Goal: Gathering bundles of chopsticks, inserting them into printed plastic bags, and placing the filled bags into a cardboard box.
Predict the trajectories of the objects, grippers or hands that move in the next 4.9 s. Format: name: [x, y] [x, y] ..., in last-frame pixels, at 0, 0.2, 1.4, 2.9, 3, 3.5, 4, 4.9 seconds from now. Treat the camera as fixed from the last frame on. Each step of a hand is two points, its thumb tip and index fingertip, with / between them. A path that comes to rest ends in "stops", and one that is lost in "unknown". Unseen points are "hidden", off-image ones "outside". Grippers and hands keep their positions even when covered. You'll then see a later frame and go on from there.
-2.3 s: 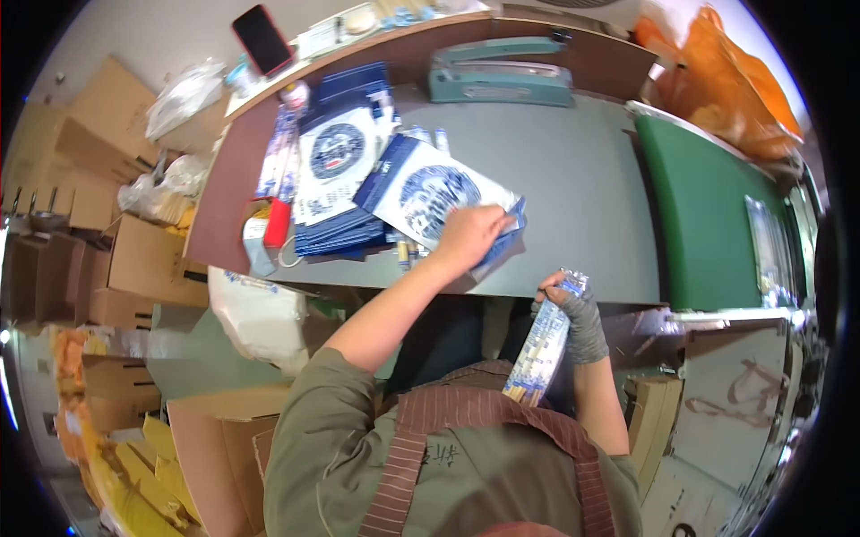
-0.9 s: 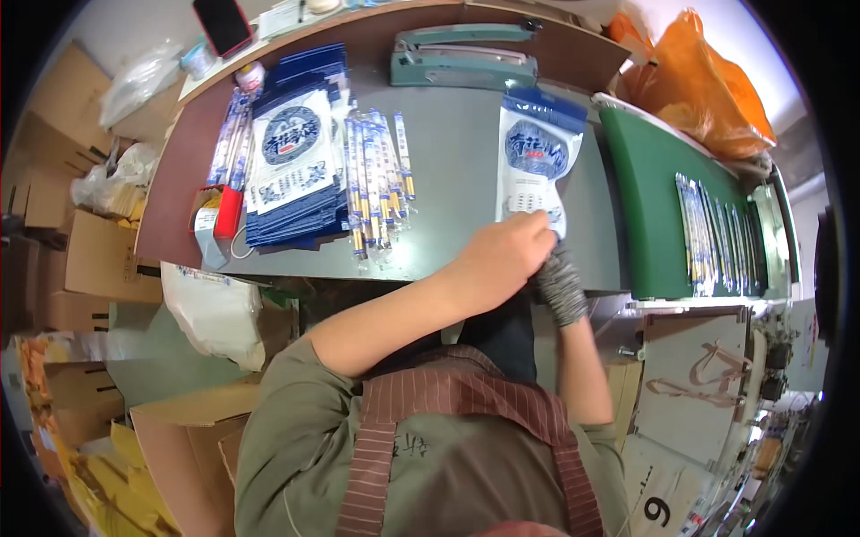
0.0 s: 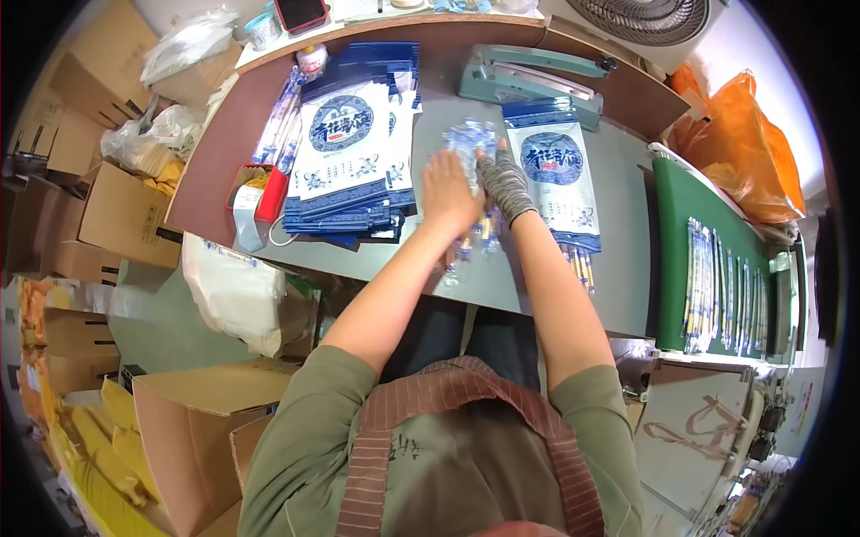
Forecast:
bundle of wrapped chopsticks: [473, 195] [481, 200] [477, 314] [503, 363] [499, 366] [496, 362] [525, 394] [480, 349]
left hand: [484, 188]/[444, 151] [476, 187]/[436, 153] [397, 217]/[404, 217] [486, 375]/[494, 372] [481, 354]/[497, 354] [337, 231]/[338, 205] [525, 344]/[500, 338] [325, 213]/[328, 196]
right hand: [481, 154]/[509, 143] [482, 154]/[514, 138] [504, 253]/[501, 257] [531, 287]/[519, 290] [524, 286]/[513, 288] [512, 298]/[511, 291] [577, 336]/[577, 334] [505, 284]/[502, 279]

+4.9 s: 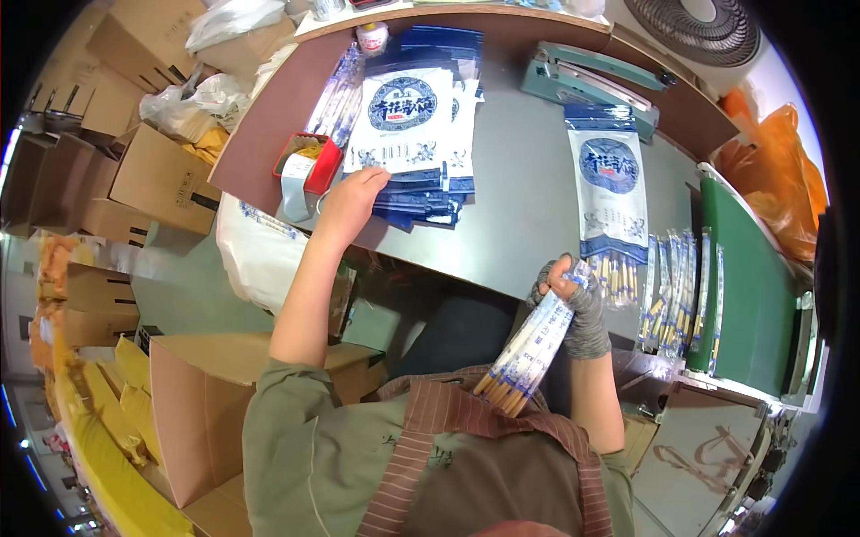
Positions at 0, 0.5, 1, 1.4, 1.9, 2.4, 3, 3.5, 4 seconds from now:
blue and white printed plastic bag: [610, 183] [610, 183] [610, 183] [610, 183] [610, 183] [610, 183] [610, 183] [609, 177] [670, 134]
blue and white printed plastic bag: [400, 119] [409, 118] [489, 198] [485, 183] [510, 213] [555, 156] [602, 96] [530, 155] [530, 155]
bundle of wrapped chopsticks: [617, 278] [617, 278] [617, 278] [617, 278] [617, 278] [617, 278] [617, 278] [615, 277] [716, 198]
bundle of wrapped chopsticks: [535, 344] [526, 327] [530, 327] [511, 332] [506, 335] [563, 144] [597, 98] hidden hidden
left hand: [379, 192]/[384, 175] [410, 162]/[409, 160] [505, 266]/[515, 251] [514, 247]/[521, 237] [497, 325]/[516, 291] [509, 116]/[505, 108] [559, 71]/[570, 56] [588, 231]/[588, 213] [676, 129]/[657, 108]
right hand: [559, 282]/[555, 277] [544, 264]/[538, 262] [535, 261]/[524, 257] [504, 262]/[510, 249] [510, 319]/[527, 311] [616, 161]/[616, 147] [677, 109]/[656, 94] [634, 246]/[642, 223] [716, 141]/[708, 112]

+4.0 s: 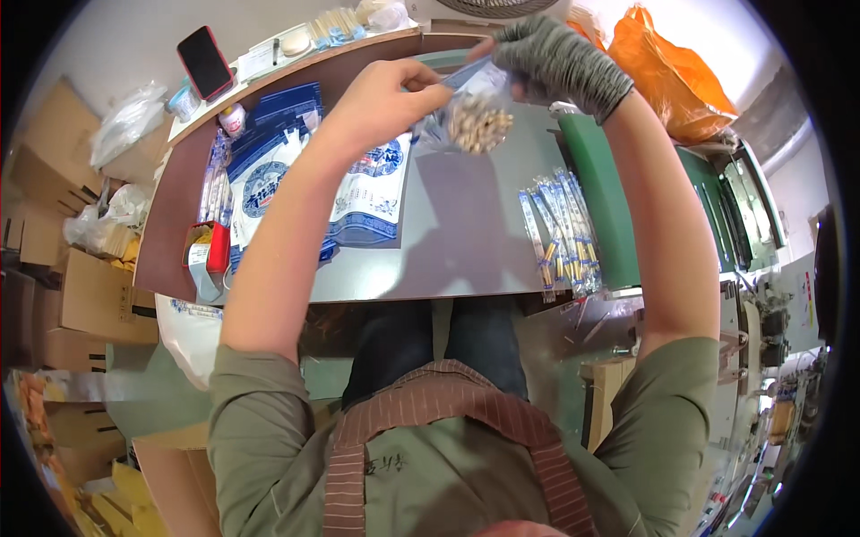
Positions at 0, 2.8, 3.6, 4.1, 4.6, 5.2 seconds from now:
blue and white printed plastic bag: [464, 97] [415, 175] stops
blue and white printed plastic bag: [262, 199] [262, 199] [262, 199] [262, 199] [237, 213] [232, 223]
bundle of wrapped chopsticks: [562, 234] [514, 296] [523, 288] [433, 350] [422, 343] [444, 346]
left hand: [448, 91]/[437, 83] [499, 350]/[513, 328] [532, 322]/[533, 305] [357, 292]/[348, 273] [294, 272]/[291, 254] [289, 264]/[281, 260]
right hand: [485, 77]/[471, 58] [719, 248]/[719, 236] [593, 251]/[582, 222] [429, 281]/[425, 291] [418, 276]/[417, 286] [446, 276]/[442, 286]

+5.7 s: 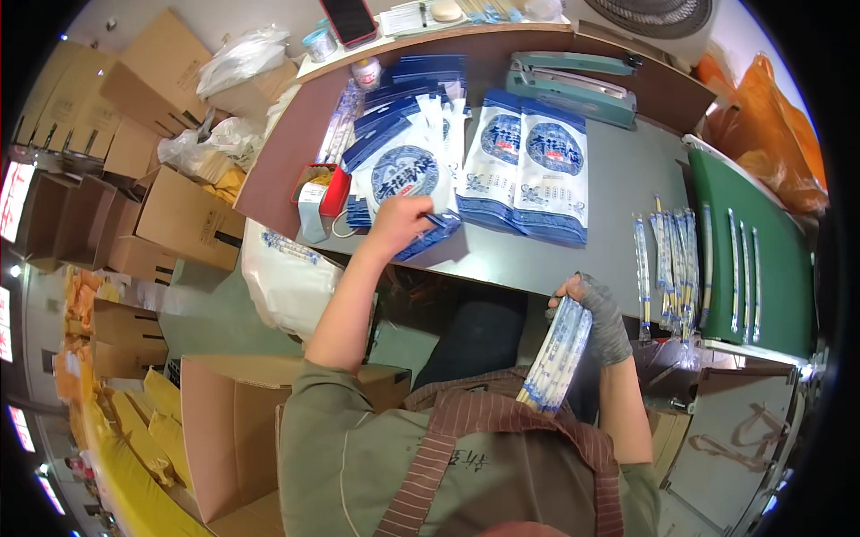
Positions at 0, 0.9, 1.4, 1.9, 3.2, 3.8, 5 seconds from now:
blue and white printed plastic bag: [403, 179] [452, 197] [474, 204] [476, 199] [582, 121] [539, 62] [504, 151]
bundle of wrapped chopsticks: [556, 354] [556, 368] [530, 354] [503, 332] hidden hidden hidden
bundle of wrapped chopsticks: [668, 271] [668, 271] [668, 271] [668, 271] [668, 271] [668, 271] [646, 265]
left hand: [437, 224]/[423, 218] [465, 270]/[467, 261] [495, 280]/[500, 272] [499, 285]/[500, 274] [610, 182]/[589, 99] outside [658, 205]/[631, 198]
right hand: [574, 282]/[566, 292] [580, 296]/[571, 302] [539, 285]/[523, 292] [507, 289]/[501, 285] [597, 22]/[589, 24] outside/[583, 0] [683, 237]/[697, 253]

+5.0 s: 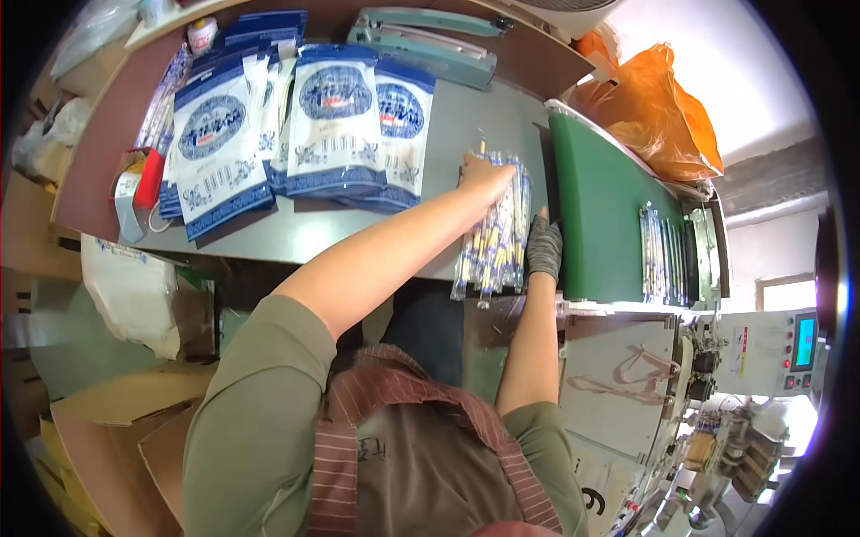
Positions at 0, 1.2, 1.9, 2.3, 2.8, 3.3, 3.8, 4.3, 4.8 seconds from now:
blue and white printed plastic bag: [216, 148] [216, 148] [202, 139] [204, 147] [227, 131] [417, 183] [420, 179] [455, 199] [531, 170]
bundle of wrapped chopsticks: [494, 228] [420, 331] [409, 334] [403, 337] [416, 346] [409, 338] [416, 322] [441, 318] hidden
left hand: [509, 169]/[477, 161] [405, 326]/[396, 302] [204, 220]/[203, 203] [210, 218]/[205, 211] [233, 167]/[239, 163] [416, 271]/[430, 249] [427, 233]/[432, 228] [451, 287]/[468, 274] [557, 188]/[537, 146]
right hand: [538, 201]/[553, 215] [420, 269]/[407, 264] unknown

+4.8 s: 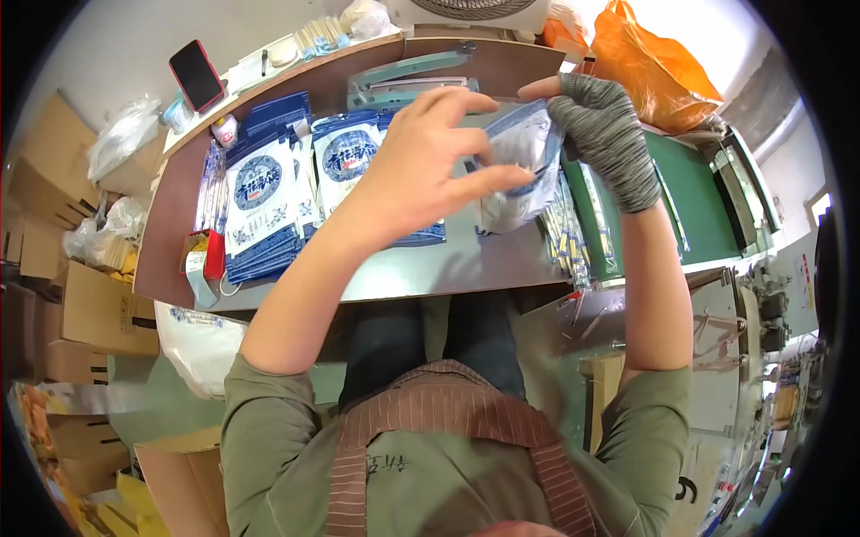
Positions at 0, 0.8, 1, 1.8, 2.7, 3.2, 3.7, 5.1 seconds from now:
blue and white printed plastic bag: [517, 168] [341, 63] [334, 158] [407, 159] [200, 418] [224, 525] [291, 448] hidden
bundle of wrapped chopsticks: [564, 235] [564, 235] [564, 235] [564, 235] [564, 235] hidden hidden [451, 212]
left hand: [512, 172]/[489, 146] [294, 82]/[284, 77] [328, 232]/[326, 229] [364, 162]/[337, 163] [196, 427]/[199, 374] [237, 507]/[244, 492] [290, 445]/[302, 446] [465, 222]/[447, 171]
right hand: [549, 105]/[525, 97] [405, 68]/[396, 60] [393, 214]/[387, 203] [426, 163]/[450, 146] [242, 405]/[236, 378] [229, 512]/[242, 497] [172, 439]/[158, 406] [490, 278]/[493, 253]

